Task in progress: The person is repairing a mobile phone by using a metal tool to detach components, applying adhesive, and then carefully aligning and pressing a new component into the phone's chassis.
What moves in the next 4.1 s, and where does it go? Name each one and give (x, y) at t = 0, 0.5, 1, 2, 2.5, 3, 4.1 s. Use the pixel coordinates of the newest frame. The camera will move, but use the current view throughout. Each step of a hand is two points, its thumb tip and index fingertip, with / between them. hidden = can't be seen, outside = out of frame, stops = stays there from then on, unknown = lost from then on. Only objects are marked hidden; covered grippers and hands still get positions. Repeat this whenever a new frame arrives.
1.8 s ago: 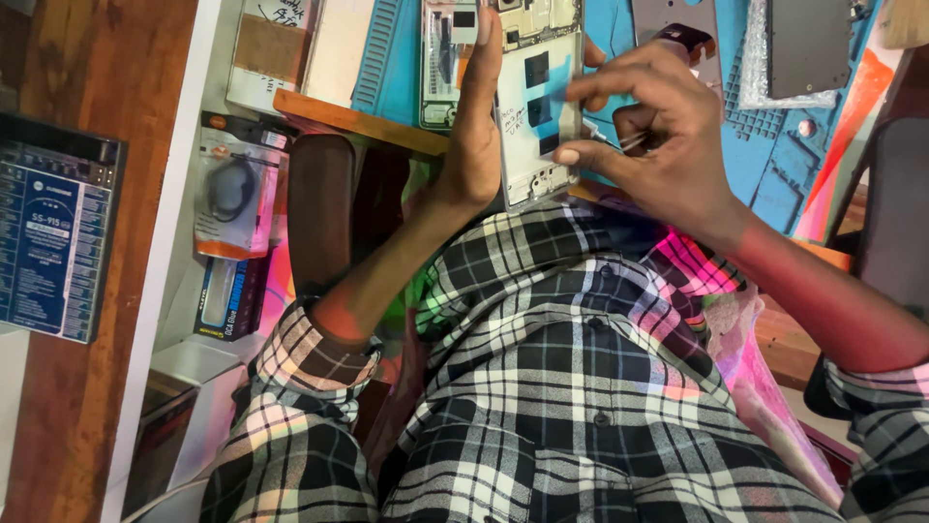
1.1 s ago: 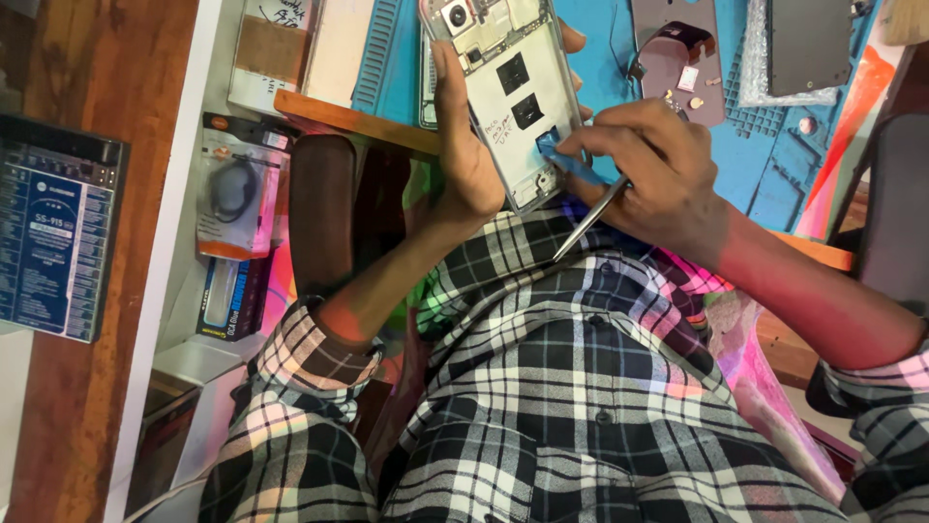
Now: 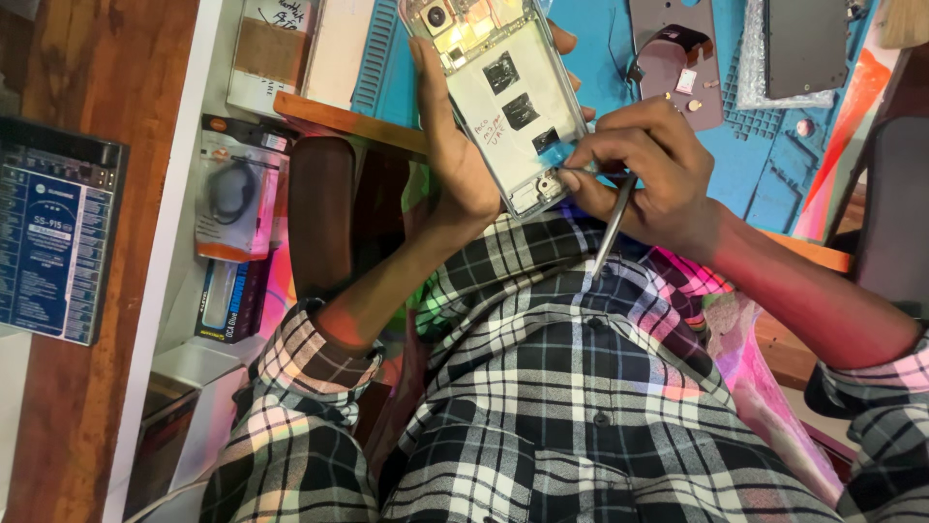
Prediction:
open silver phone chassis: (502, 90) (494, 78) (511, 79) (479, 63) (484, 69) (488, 75) (563, 122)
metal tweezers: (615, 221) (788, 29) hidden hidden (711, 173) (661, 161) (661, 161)
black and orange flex cable: (674, 39) (674, 39) (674, 39) (674, 39) (674, 39) (704, 53) (607, 133)
blue adhesive backing strip: (557, 154) (710, 39) hidden hidden hidden hidden hidden
left hand: (406, 58)/(525, 34) (390, 25)/(521, 18) (424, 17)/(544, 30) (386, 7)/outside (398, 5)/(511, 0) (408, 4)/(521, 9) (547, 96)/(563, 26)
right hand: (562, 172)/(581, 152) (675, 69)/(705, 57) (697, 66)/(721, 48) (765, 21)/(753, 18) (671, 183)/(681, 147) (698, 54)/(712, 31) (621, 97)/(615, 78)

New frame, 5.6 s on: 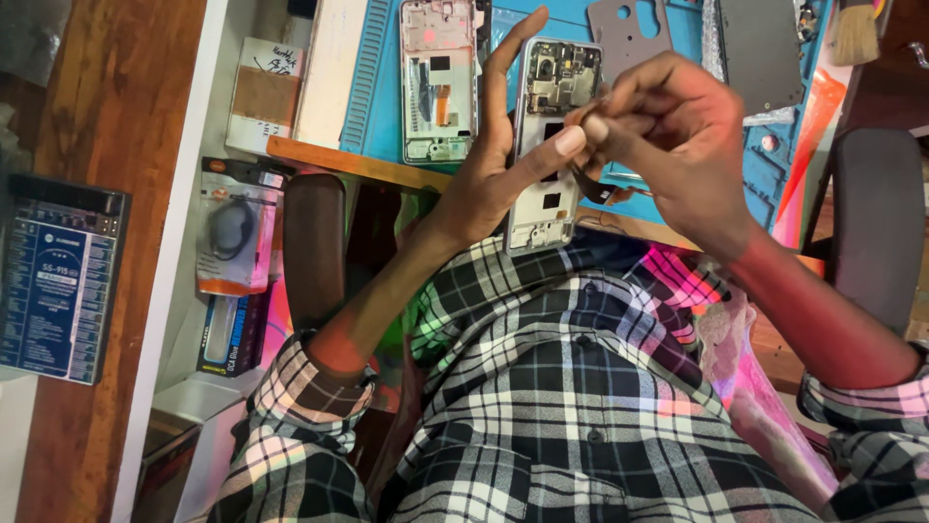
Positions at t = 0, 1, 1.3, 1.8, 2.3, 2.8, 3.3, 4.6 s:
open silver phone chassis: (550, 145) (516, 124) (514, 123) (519, 120) (544, 125) (562, 138) (563, 136) (558, 142)
black and orange flex cable: (588, 167) (599, 101) (586, 111) (604, 141) (618, 139) (608, 142) (606, 141) (593, 147)
left hand: (561, 146)/(533, 35) (531, 108)/(548, 50) (554, 129)/(562, 95) (564, 132)/(557, 72) (502, 106)/(461, 37) (550, 182)/(491, 52) (555, 196)/(489, 53) (543, 208)/(486, 38)
right hand: (597, 122)/(617, 112) (616, 119)/(636, 95) (598, 137)/(596, 101) (617, 130)/(596, 112) (574, 135)/(585, 99) (567, 148)/(567, 122) (561, 156)/(561, 130) (557, 167)/(543, 132)

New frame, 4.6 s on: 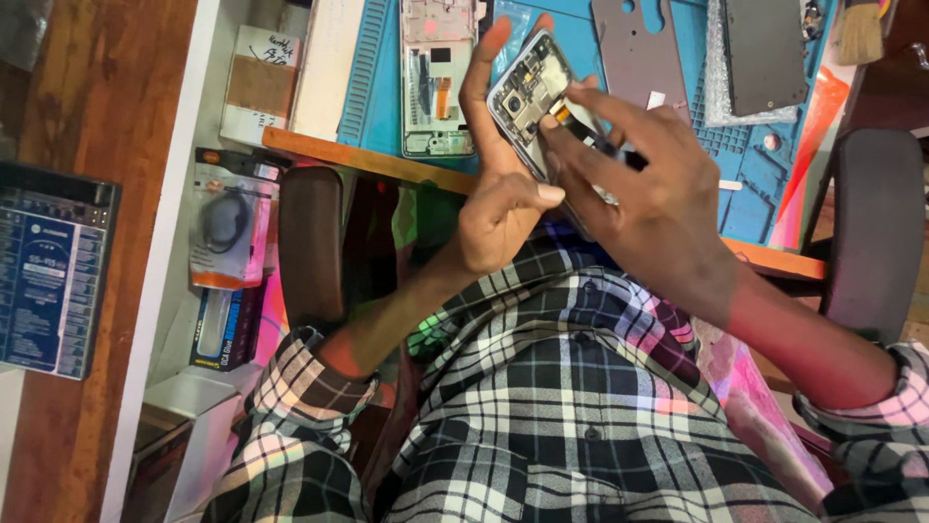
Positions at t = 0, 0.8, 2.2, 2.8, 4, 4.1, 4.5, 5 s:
open silver phone chassis: (563, 138) (564, 137) (544, 151) (553, 163) (561, 182) stops
black and orange flex cable: (598, 142) (590, 160) (572, 182) (576, 184) (591, 142) (591, 142) (593, 141) (599, 127)
left hand: (547, 205)/(491, 28) (567, 167)/(502, 42) (534, 152)/(491, 19) (537, 159)/(510, 35) (516, 112)/(530, 46) (514, 111)/(527, 48) (522, 123)/(527, 49) (543, 183)/(532, 58)
right hand: (561, 163)/(548, 127) (592, 132)/(583, 107) (615, 166)/(568, 170) (607, 175)/(576, 163) (578, 157)/(573, 154) (574, 154)/(572, 151) (563, 156)/(569, 150) (565, 152)/(576, 138)

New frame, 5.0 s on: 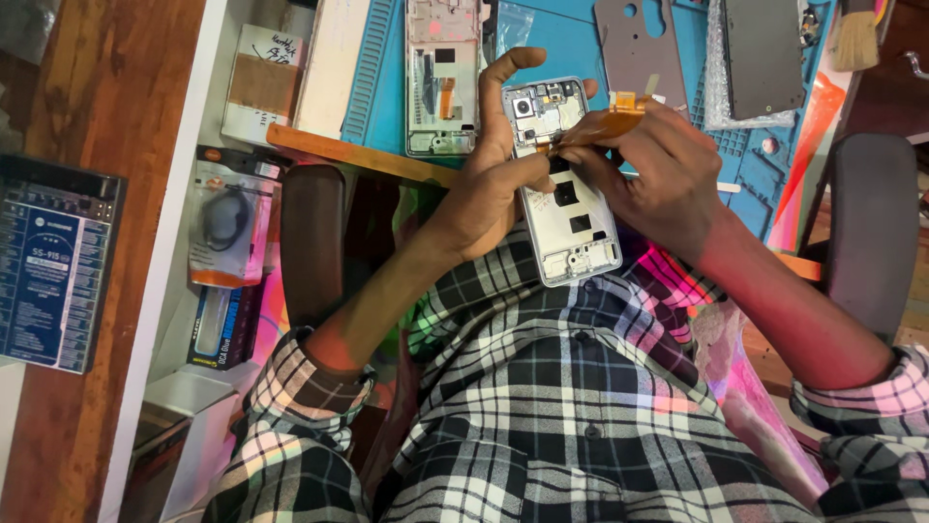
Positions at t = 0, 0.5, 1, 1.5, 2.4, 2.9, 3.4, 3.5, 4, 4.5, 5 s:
black and orange flex cable: (602, 126) (605, 122) (605, 119) (606, 117) (606, 112) (598, 103) (594, 103) (595, 103) (618, 113) (596, 165) (593, 164)
left hand: (545, 181)/(536, 57) (551, 167)/(543, 67) (549, 160)/(542, 67) (550, 158)/(541, 69) (556, 166)/(548, 66) (553, 167)/(550, 72) (550, 168)/(550, 67) (550, 167)/(549, 75) (554, 166)/(551, 62) (537, 176)/(556, 48) (537, 168)/(545, 43)
right hand: (568, 151)/(579, 137) (568, 150)/(583, 135) (572, 143)/(585, 130) (568, 141)/(584, 129) (572, 147)/(578, 132) (570, 147)/(584, 132) (571, 143)/(594, 133) (571, 143)/(595, 131) (581, 143)/(586, 130) (588, 167)/(576, 149) (578, 177)/(576, 141)

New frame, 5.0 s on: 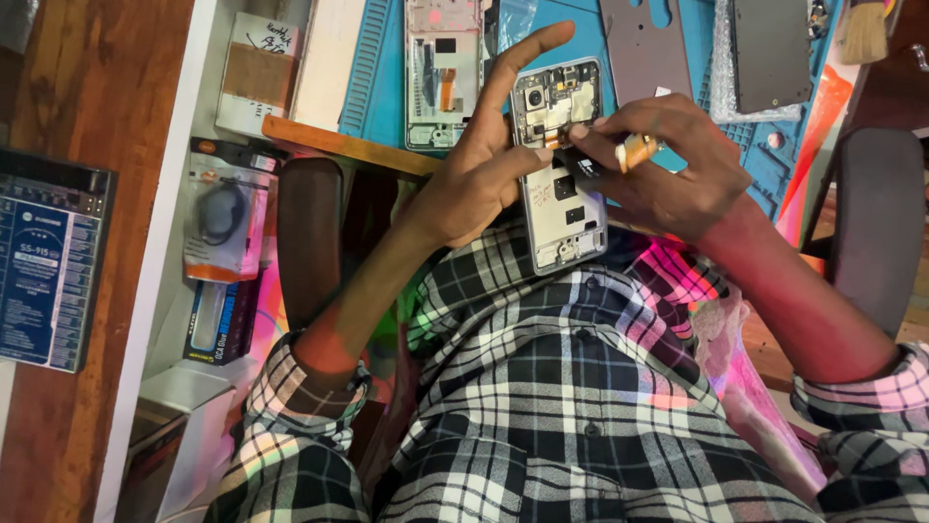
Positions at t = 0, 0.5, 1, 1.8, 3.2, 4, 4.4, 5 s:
open silver phone chassis: (560, 167) (562, 161) (560, 164) (559, 167) (565, 134) (570, 144) (577, 147) (581, 147)
black and orange flex cable: (598, 160) (603, 150) (605, 141) (596, 154) (588, 180) (599, 195) (611, 200) (610, 213)
left hand: (541, 163)/(552, 35) (547, 158)/(543, 35) (546, 161)/(550, 34) (546, 157)/(551, 19) (555, 134)/(535, 28) (560, 155)/(548, 50) (573, 158)/(577, 68) (577, 169)/(586, 104)
right hand: (582, 173)/(582, 137) (580, 160)/(580, 119) (581, 161)/(580, 123) (587, 173)/(581, 127) (616, 140)/(631, 109) (614, 191)/(614, 147) (635, 201)/(617, 153) (630, 217)/(611, 162)

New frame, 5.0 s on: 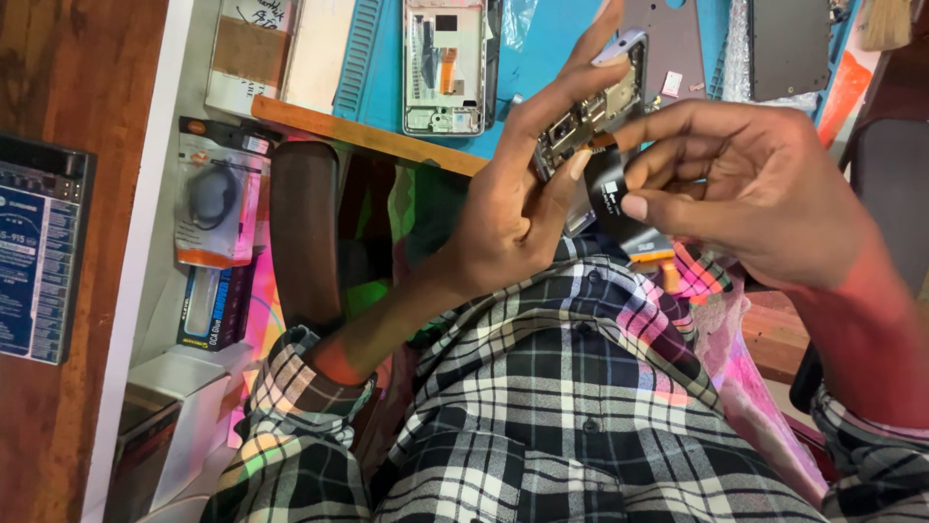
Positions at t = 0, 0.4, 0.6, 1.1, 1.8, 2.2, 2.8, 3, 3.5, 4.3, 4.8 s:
open silver phone chassis: (591, 131) (593, 131) (596, 133) (596, 140) (597, 140) (577, 148) (586, 157) (585, 157) (587, 161) (575, 145) (586, 151)
black and orange flex cable: (617, 200) (618, 208) (619, 215) (637, 217) (633, 217) (609, 212) (616, 227) (616, 227) (617, 234) (547, 140) (562, 165)
left hand: (586, 154)/(598, 83) (593, 165)/(604, 111) (593, 172)/(611, 112) (597, 183)/(600, 127) (592, 177)/(613, 108) (572, 166)/(585, 95) (582, 176)/(578, 115) (586, 176)/(579, 126) (587, 181)/(581, 136) (537, 138)/(508, 52) (559, 130)/(522, 19)
right hand: (638, 205)/(620, 146) (625, 153)/(617, 146) (625, 154)/(618, 150) (628, 149)/(626, 152) (618, 147)/(620, 155) (613, 152)/(610, 154) (617, 161)/(619, 163) (618, 158)/(619, 161) (614, 163)/(614, 161) (665, 108)/(664, 97) (651, 179)/(648, 127)

